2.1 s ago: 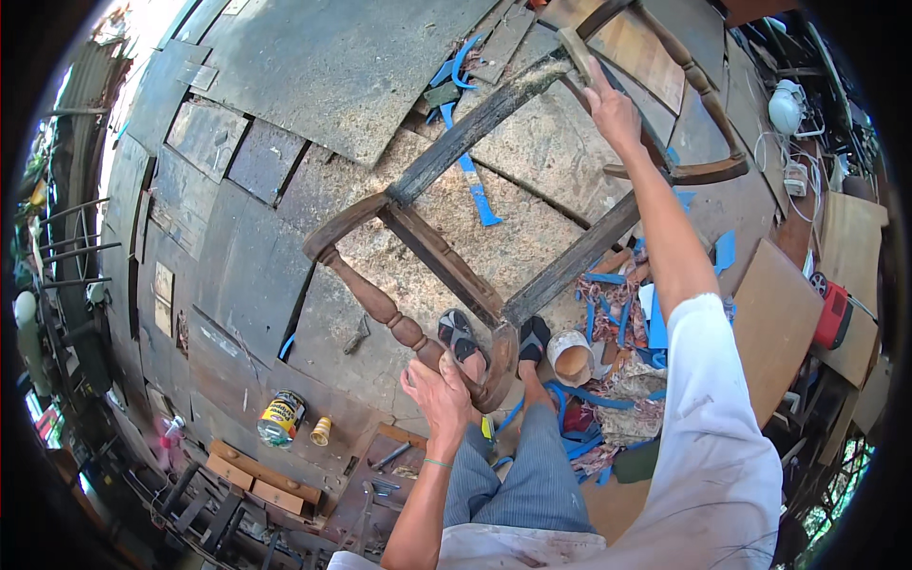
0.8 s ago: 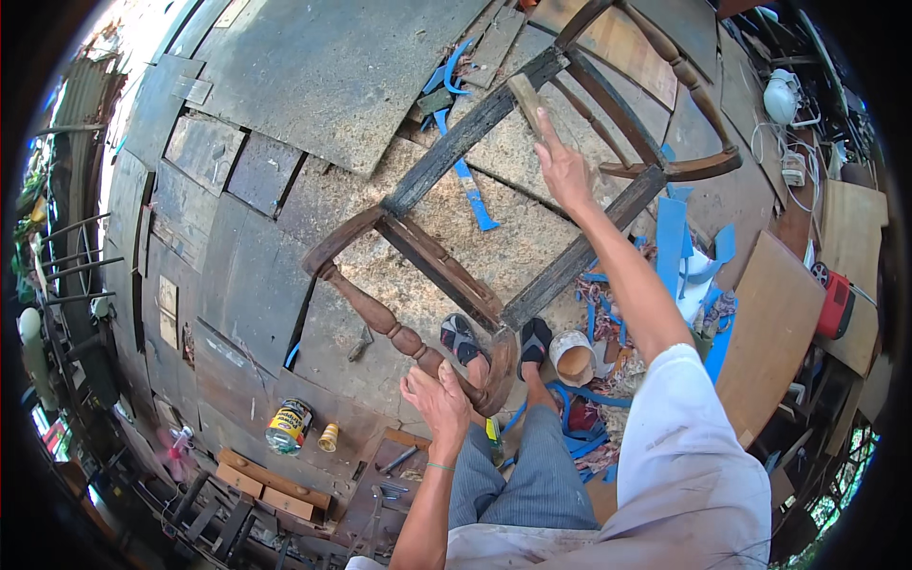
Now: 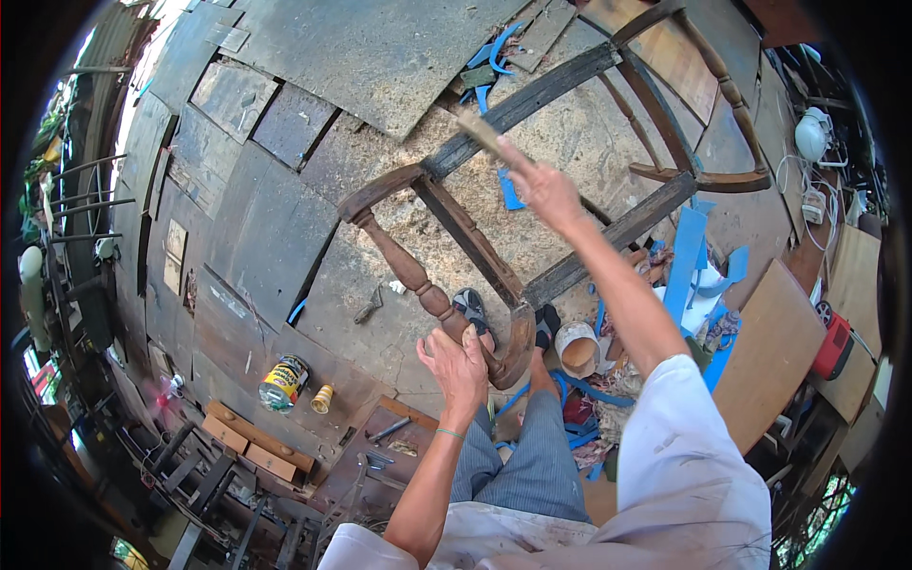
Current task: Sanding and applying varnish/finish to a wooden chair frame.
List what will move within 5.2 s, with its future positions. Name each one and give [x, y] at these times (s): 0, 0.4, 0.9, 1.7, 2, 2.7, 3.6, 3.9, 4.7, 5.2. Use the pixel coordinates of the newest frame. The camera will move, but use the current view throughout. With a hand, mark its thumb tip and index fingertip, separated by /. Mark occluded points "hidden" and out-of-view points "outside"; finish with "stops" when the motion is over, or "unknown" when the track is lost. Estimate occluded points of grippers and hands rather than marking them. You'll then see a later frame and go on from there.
wooden chair frame: [559, 182] [559, 182] [567, 198] [516, 206] [533, 201] [563, 179] [556, 175] [565, 176] [562, 173] [557, 177]
wooden-handled wire brush: [486, 137] [463, 161] [679, 306] [567, 360] [599, 370] [532, 114] [477, 163] [462, 166] [448, 136] [482, 126]
left hand: [472, 332]/[456, 331] [480, 326]/[462, 329] [467, 320]/[446, 319] [412, 312]/[398, 300] [423, 304]/[390, 291] [479, 314]/[460, 321] [489, 324]/[468, 330] [494, 322]/[475, 328] [511, 318]/[486, 322] [509, 322]/[484, 326]
right hand: [520, 164]/[516, 127] [490, 184]/[485, 148] [659, 336]/[683, 317] [568, 374]/[578, 360] [605, 390]/[603, 373] [541, 159]/[549, 120] [510, 191]/[506, 151] [487, 203]/[480, 166] [474, 166]/[469, 128] [502, 158]/[502, 120]

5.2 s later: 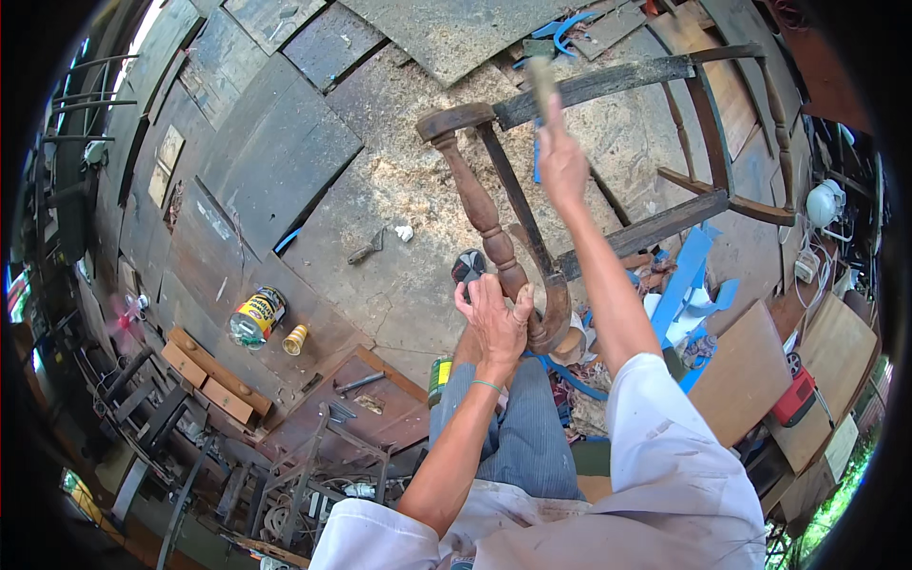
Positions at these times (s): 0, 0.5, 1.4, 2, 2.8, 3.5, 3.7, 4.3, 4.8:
wooden chair frame: [613, 160] [611, 154] [617, 151] [609, 141] [620, 135] [610, 139] stops
wooden-handled wire brush: [543, 93] [549, 117] [687, 66] [666, 54] [674, 37] [658, 57] [571, 86] [664, 56] [615, 69]
left hand: [535, 288]/[506, 288] [518, 288]/[489, 285] [467, 295]/[443, 284] [479, 299]/[442, 284] [496, 288]/[479, 292] [501, 282]/[486, 288] [504, 285]/[488, 289] [518, 283]/[498, 281] [528, 280]/[508, 278]
right hand: [553, 128]/[565, 93] [570, 144]/[577, 109] [666, 100]/[673, 70] [678, 93]/[673, 56] [673, 73]/[674, 40] [650, 94]/[664, 60] [597, 123]/[596, 81] [640, 93]/[652, 56] [596, 113]/[611, 74]

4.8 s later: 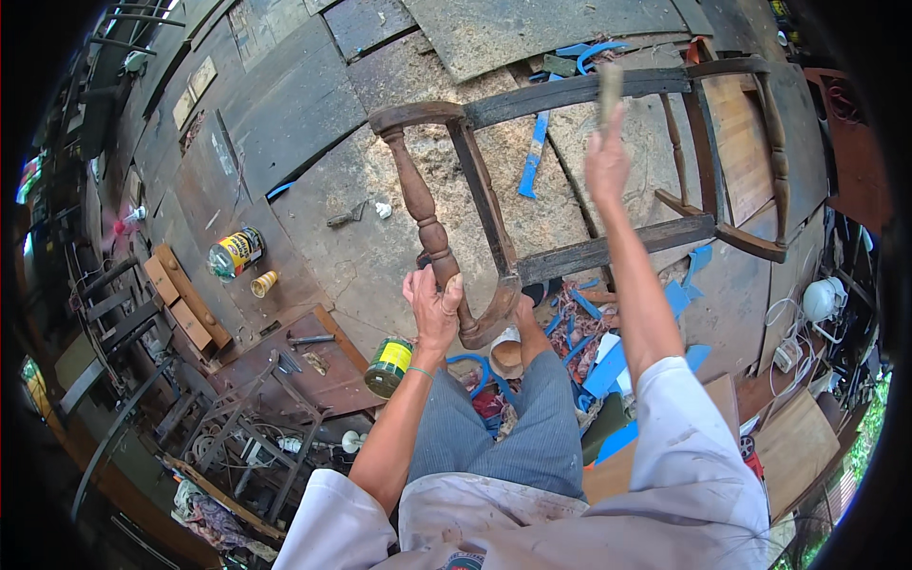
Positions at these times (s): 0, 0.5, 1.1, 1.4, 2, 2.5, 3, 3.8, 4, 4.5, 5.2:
wooden chair frame: [587, 171] [598, 173] [593, 175] [568, 189] [539, 184] stops
wooden-handled wire brush: [610, 97] [508, 126] [612, 379] [562, 398] [507, 321] [502, 280] [502, 280] [502, 280] [502, 280] hidden hidden
yellow paper cup: [265, 284] [265, 284] [265, 284] [265, 284] [265, 284] [265, 284] [265, 284] [274, 293] [281, 300] [294, 298] [334, 317]
green-handled paintbrush: [221, 264] [221, 264] [221, 264] [221, 264] [221, 264] [221, 264] [221, 264] [232, 281] [245, 279] [278, 320] [389, 348]
left hand: [464, 279]/[450, 273] [473, 272]/[463, 266] [463, 250]/[459, 258] [424, 258]/[426, 266] [365, 268]/[376, 275] [321, 292]/[320, 291] [302, 302]/[296, 310] [300, 285]/[295, 283] [309, 297]/[303, 292] [344, 292]/[315, 266] [375, 303]/[345, 269]
right hand: [585, 138]/[608, 102] [534, 161]/[537, 120] [593, 381]/[628, 369] [544, 398]/[555, 395] [501, 329]/[507, 325] [519, 321]/[533, 308] [304, 283]/[308, 269] [248, 277]/[251, 275] [262, 263]/[269, 264] [319, 313]/[327, 303] [466, 336]/[455, 329]

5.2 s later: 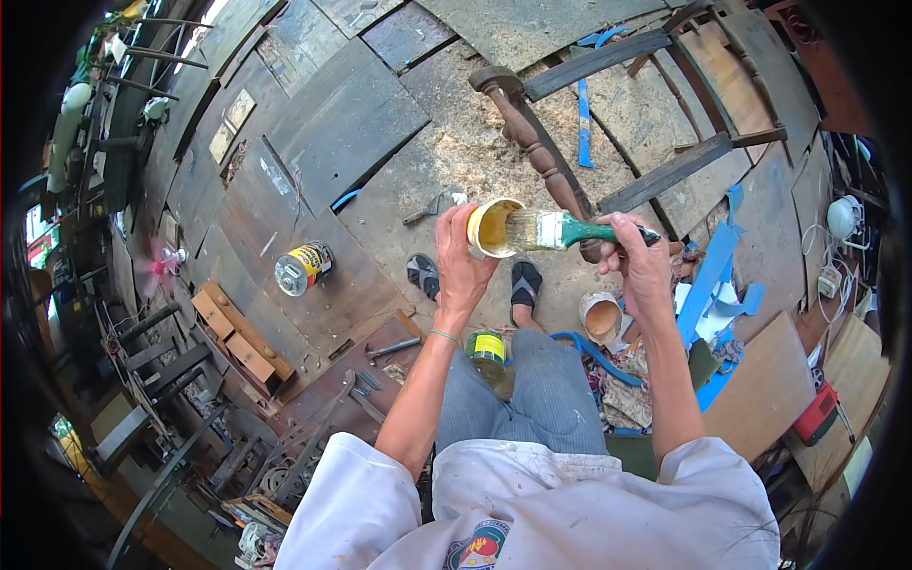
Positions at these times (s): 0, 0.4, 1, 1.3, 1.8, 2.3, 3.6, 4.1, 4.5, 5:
yellow paper cup: [494, 228] [528, 185] [439, 169] [436, 167] [437, 173] [437, 178] [504, 135] [660, 177] [668, 186] [622, 157]
green-handled paintbrush: [567, 229] [619, 205] [555, 111] [570, 143] [539, 114] [537, 109] [643, 150] [711, 186] [709, 216] [675, 210]
left hand: [503, 245]/[478, 206] [526, 213]/[502, 164] [450, 199]/[427, 164] [449, 200]/[428, 169] [450, 208]/[429, 179] [449, 212]/[429, 184] [503, 181]/[480, 128] [609, 204]/[630, 158] [622, 209]/[639, 165] [589, 176]/[596, 138]
right hand: [621, 216]/[603, 223] [676, 210]/[654, 212] [565, 118]/[561, 119] [572, 151]/[574, 149] [550, 133]/[547, 122] [551, 139]/[546, 126] [657, 170]/[653, 169] [688, 211]/[691, 199] [723, 228]/[707, 228] [688, 220]/[677, 218]

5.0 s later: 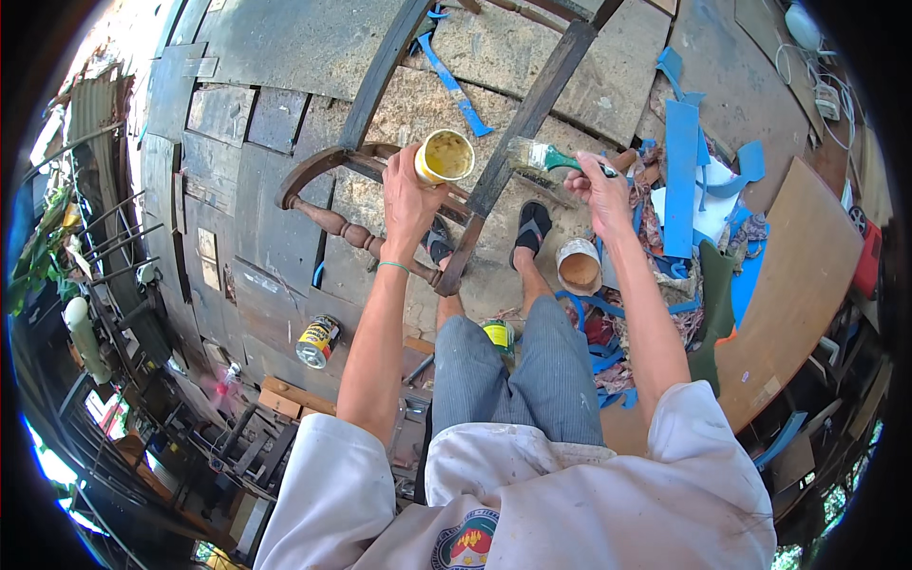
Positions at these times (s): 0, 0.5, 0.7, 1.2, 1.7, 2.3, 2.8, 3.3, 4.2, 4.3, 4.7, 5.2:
yellow paper cup: [445, 158] [410, 158] [402, 161] [396, 173] [402, 172] [408, 170] [424, 158] [480, 151] [495, 109] [492, 114] [471, 123] [463, 141]
green-handled paintbrush: [554, 160] [510, 184] [505, 193] [493, 195] [496, 185] [513, 159] [523, 139] [564, 147] [594, 89] [591, 86] [580, 65] [583, 45]
left hand: [444, 184]/[425, 146] [425, 179]/[395, 147] [420, 181]/[388, 149] [419, 195]/[385, 163] [423, 195]/[388, 162] [429, 192]/[398, 160] [444, 182]/[415, 147] [478, 174]/[462, 129] [494, 135]/[478, 96] [493, 139]/[476, 101] [482, 147]/[453, 111] [477, 160]/[449, 129]
right hand: [586, 152]/[578, 155] [510, 209]/[514, 198] [509, 210]/[514, 200] [490, 207]/[495, 197] [492, 184]/[500, 183] [518, 155]/[521, 155] [522, 171]/[526, 158] [604, 158]/[597, 133] [636, 94]/[618, 95] [629, 84]/[614, 86] [579, 81]/[584, 72] [577, 55]/[584, 44]

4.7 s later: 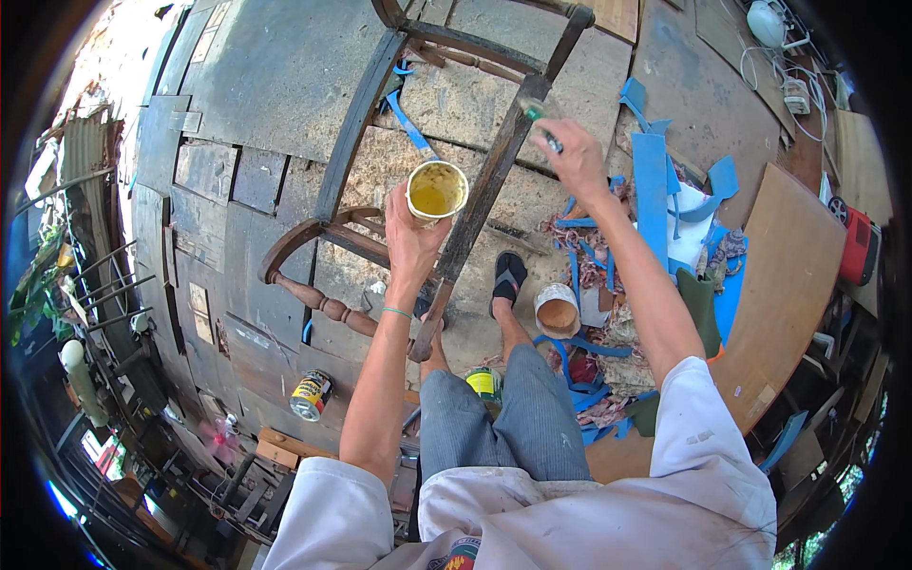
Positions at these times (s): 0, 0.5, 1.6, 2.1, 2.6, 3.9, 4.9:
yellow paper cup: [436, 191] [429, 210] [439, 199] [445, 191] [383, 190] [253, 235] [255, 240]
green-handled paintbrush: [537, 120] [539, 99] [513, 143] [478, 201] [444, 182] [340, 220] [339, 183]
left hand: [448, 213]/[417, 180] [444, 228]/[415, 199] [454, 220]/[423, 187] [446, 216]/[424, 168] [384, 215]/[366, 169] [271, 245]/[253, 231] [273, 250]/[257, 235]
right hand: [537, 137]/[542, 126] [534, 110]/[541, 97] [509, 169]/[519, 156] [513, 211]/[502, 190] [491, 152]/[475, 169] [345, 234]/[347, 217] [342, 184]/[350, 179]

